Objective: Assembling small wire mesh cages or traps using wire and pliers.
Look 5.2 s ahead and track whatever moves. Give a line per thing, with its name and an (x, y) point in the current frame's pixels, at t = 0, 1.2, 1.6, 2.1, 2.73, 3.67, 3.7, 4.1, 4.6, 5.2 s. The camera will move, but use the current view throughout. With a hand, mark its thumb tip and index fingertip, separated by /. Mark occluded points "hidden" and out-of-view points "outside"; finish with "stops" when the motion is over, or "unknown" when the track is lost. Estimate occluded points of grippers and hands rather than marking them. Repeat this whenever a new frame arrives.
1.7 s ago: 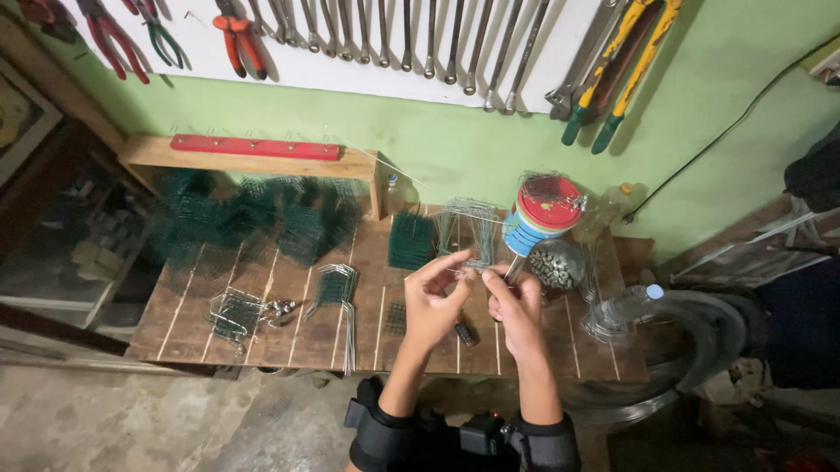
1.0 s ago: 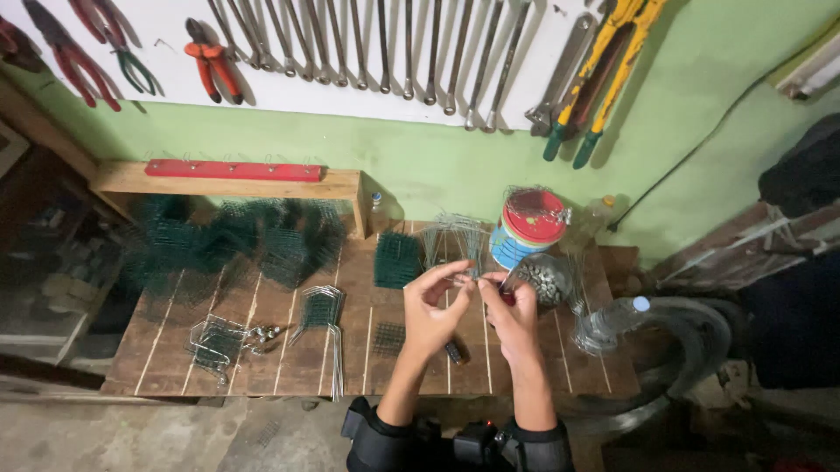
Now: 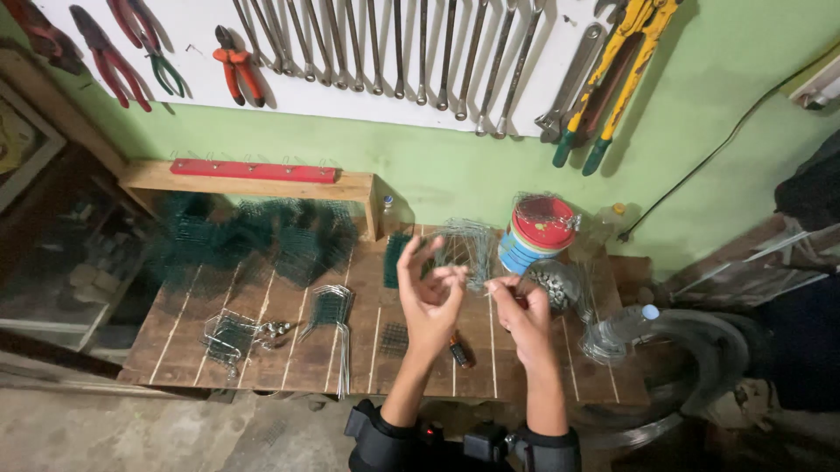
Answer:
bent wire frame with mesh panel: (478, 281) (502, 249) (485, 251) (475, 251) (485, 246) (422, 226) (420, 221) (386, 199) (372, 217) (366, 216)
red-handled long-nose pliers: (520, 292) (551, 293) (536, 293) (532, 291) (537, 290) (480, 271) (475, 268) (444, 250) (422, 273) (419, 266)
left hand: (460, 277)/(419, 238) (495, 300)/(480, 256) (480, 295)/(469, 260) (471, 289)/(463, 274) (470, 285)/(469, 261) (407, 256)/(405, 252) (404, 253)/(403, 246) (369, 240)/(367, 210) (350, 247)/(350, 226) (350, 240)/(350, 229)
right hand: (495, 286)/(489, 288) (548, 271)/(537, 279) (531, 270)/(526, 290) (519, 271)/(510, 274) (526, 270)/(513, 270) (471, 248)/(461, 254) (467, 245)/(457, 252) (436, 228)/(426, 225) (415, 251)/(405, 250) (409, 244)/(400, 244)

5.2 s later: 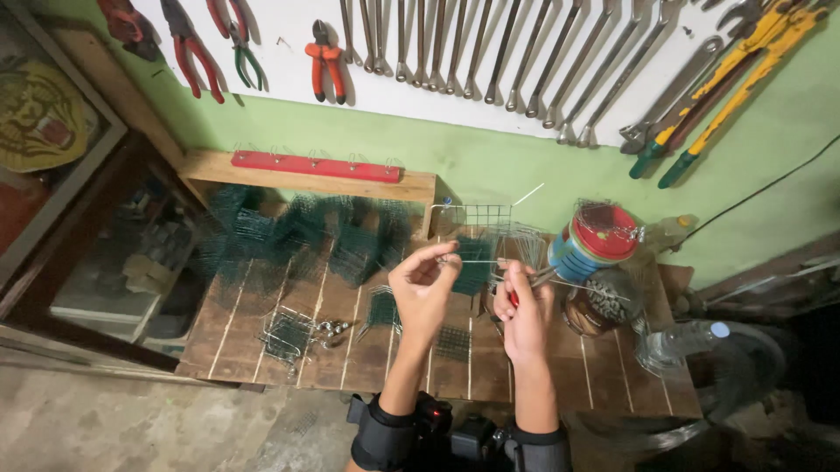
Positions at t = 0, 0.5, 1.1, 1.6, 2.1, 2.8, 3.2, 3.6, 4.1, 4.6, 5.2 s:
bent wire frame with mesh panel: (471, 233) (500, 230) (496, 231) (476, 235) (480, 230) (469, 229) (474, 223) (469, 221) stops
red-handled long-nose pliers: (525, 288) (558, 287) (556, 292) (528, 294) (534, 288) (520, 290) (522, 286) (522, 284) (520, 286) stops
left hand: (455, 258)/(454, 246) (499, 272)/(497, 239) (493, 277)/(488, 240) (462, 269)/(457, 243) (466, 268)/(463, 235) (455, 254)/(452, 232) (462, 255)/(459, 224) (480, 267)/(483, 229) (476, 264)/(474, 230) (471, 254)/(469, 233) (471, 252)/(469, 236)
right hand: (517, 266)/(502, 263) (551, 264)/(532, 261) (550, 269)/(532, 265) (520, 271)/(502, 268) (528, 267)/(510, 264) (510, 270)/(494, 271) (514, 266)/(496, 266) (516, 262)/(497, 262) (511, 265)/(492, 265) (501, 266)/(485, 267) (499, 268)/(485, 269)

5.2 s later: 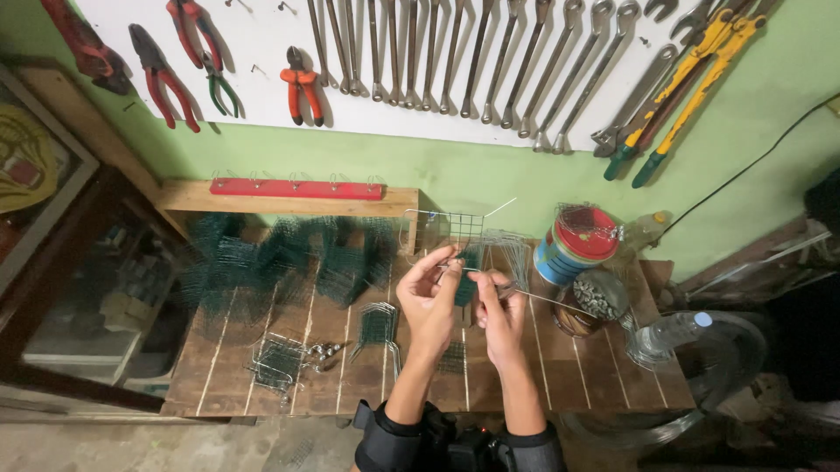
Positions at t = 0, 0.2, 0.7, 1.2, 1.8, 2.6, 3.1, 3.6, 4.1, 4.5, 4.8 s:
bent wire frame with mesh panel: (448, 239) (452, 235) (449, 239) (439, 238) (441, 242) (458, 237) (469, 246) (480, 255) (476, 262) (475, 268) (472, 270)
red-handled long-nose pliers: (501, 294) (504, 294) (504, 295) (494, 294) (494, 293) (512, 294) (526, 299) (539, 299) (535, 295) (540, 297) (532, 299)
left hand: (457, 265)/(453, 250) (458, 271)/(457, 246) (467, 282)/(463, 246) (456, 273)/(451, 246) (457, 269)/(450, 251) (462, 276)/(453, 243) (457, 276)/(446, 244) (468, 285)/(460, 268) (472, 286)/(456, 276) (481, 295)/(412, 227) (481, 296)/(420, 226)
right hand: (484, 279)/(471, 281) (487, 281)/(474, 280) (491, 281)/(476, 282) (479, 279)/(468, 286) (477, 279)/(466, 289) (501, 278)/(485, 283) (513, 283)/(497, 288) (516, 284)/(509, 278) (511, 282)/(508, 281) (514, 284)/(512, 285) (501, 289)/(500, 288)

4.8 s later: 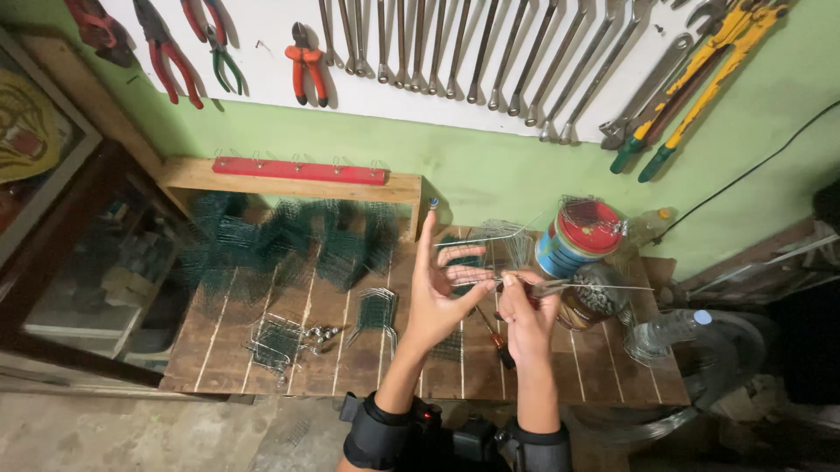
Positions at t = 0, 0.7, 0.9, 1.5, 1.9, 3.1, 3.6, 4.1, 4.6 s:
bent wire frame with mesh panel: (480, 258) (467, 255) (468, 254) (466, 251) (459, 264) (476, 280) (480, 292) (478, 293) (469, 286)
red-handled long-nose pliers: (539, 290) (523, 287) (524, 286) (522, 281) (516, 282) (525, 278) (530, 284) (525, 281) (514, 284)
left hand: (490, 284)/(429, 211) (475, 277)/(425, 213) (477, 275)/(433, 213) (478, 272)/(440, 215) (454, 257)/(444, 230) (453, 266)/(466, 249) (462, 270)/(484, 260) (460, 271)/(482, 260) (452, 268)/(472, 256)
right hand: (509, 279)/(507, 277) (494, 275)/(493, 273) (498, 274)/(497, 272) (495, 271)/(494, 270) (491, 274)/(493, 277) (506, 263)/(498, 252) (513, 268)/(499, 262) (510, 269)/(498, 263) (494, 271)/(485, 263)

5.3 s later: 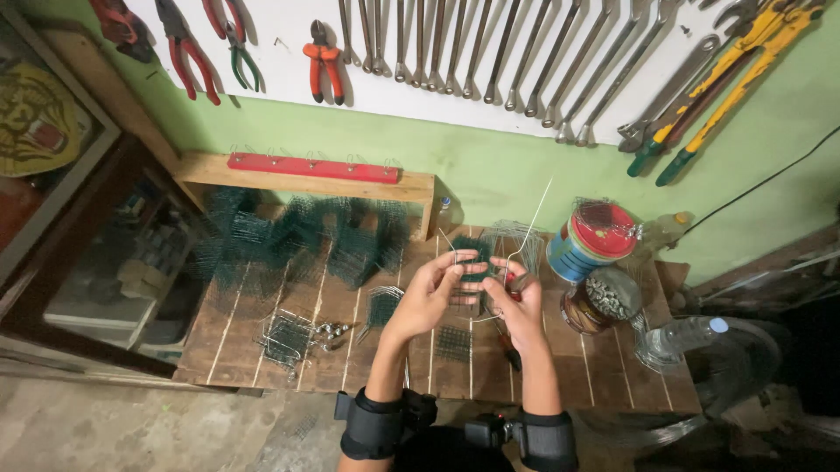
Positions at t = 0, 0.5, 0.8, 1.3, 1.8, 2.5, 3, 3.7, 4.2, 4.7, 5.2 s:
bent wire frame with mesh panel: (478, 282) (474, 278) (468, 274) (475, 275) (516, 287) (482, 304) (481, 287) (492, 277) (474, 304) (451, 300) (449, 292)
red-handled long-nose pliers: (516, 286) (517, 284) (518, 289) (524, 293) (568, 297) (547, 299) (552, 292) (556, 293) (520, 295) (528, 288) (543, 307)
left hand: (459, 266)/(476, 254) (454, 262)/(470, 247) (448, 261)/(464, 244) (454, 258)/(465, 237) (498, 282)/(513, 267) (471, 276)/(477, 252) (456, 265)/(463, 246) (445, 257)/(457, 232) (470, 275)/(486, 261) (449, 267)/(457, 269) (452, 263)/(461, 262)
right hand: (486, 281)/(491, 261) (496, 272)/(492, 259) (505, 275)/(495, 270) (505, 283)/(498, 285) (549, 284)/(540, 275) (520, 295)/(520, 292) (530, 280)/(531, 277) (532, 282)/(531, 280) (509, 282)/(509, 283) (514, 276)/(514, 270) (540, 291)/(538, 281)

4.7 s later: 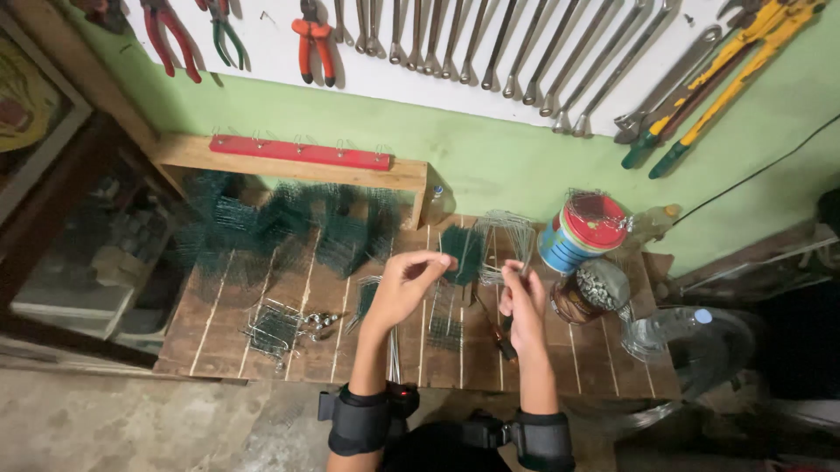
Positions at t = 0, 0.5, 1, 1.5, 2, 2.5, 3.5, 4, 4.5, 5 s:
bent wire frame with mesh panel: (446, 296) (443, 288) (470, 291) (491, 296) (504, 300) (507, 305) (399, 358) (393, 361) (422, 343) (461, 323)
red-handled long-nose pliers: (520, 282) (534, 301) (551, 294) (546, 316) (540, 319) (541, 326) stops
screwdriver with orange and black handle: (495, 329) (495, 329) (495, 329) (495, 329) (495, 329) (495, 329) (495, 327) (496, 338) (554, 258) (588, 253)
left hand: (444, 262)/(452, 265) (447, 259)/(456, 257) (473, 269)/(480, 271) (492, 275)/(494, 266) (502, 281)/(499, 266) (507, 285)/(499, 267) (394, 351)/(389, 332) (389, 352)/(386, 334) (424, 333)/(424, 314) (460, 308)/(459, 290)
right hand: (508, 271)/(508, 265) (533, 285)/(531, 275) (558, 285)/(554, 278) (543, 330)/(558, 311) (546, 327)/(547, 311) (512, 345)/(508, 329) (477, 346)/(482, 328) (485, 341)/(493, 331) (549, 262)/(546, 253) (588, 265)/(582, 248)

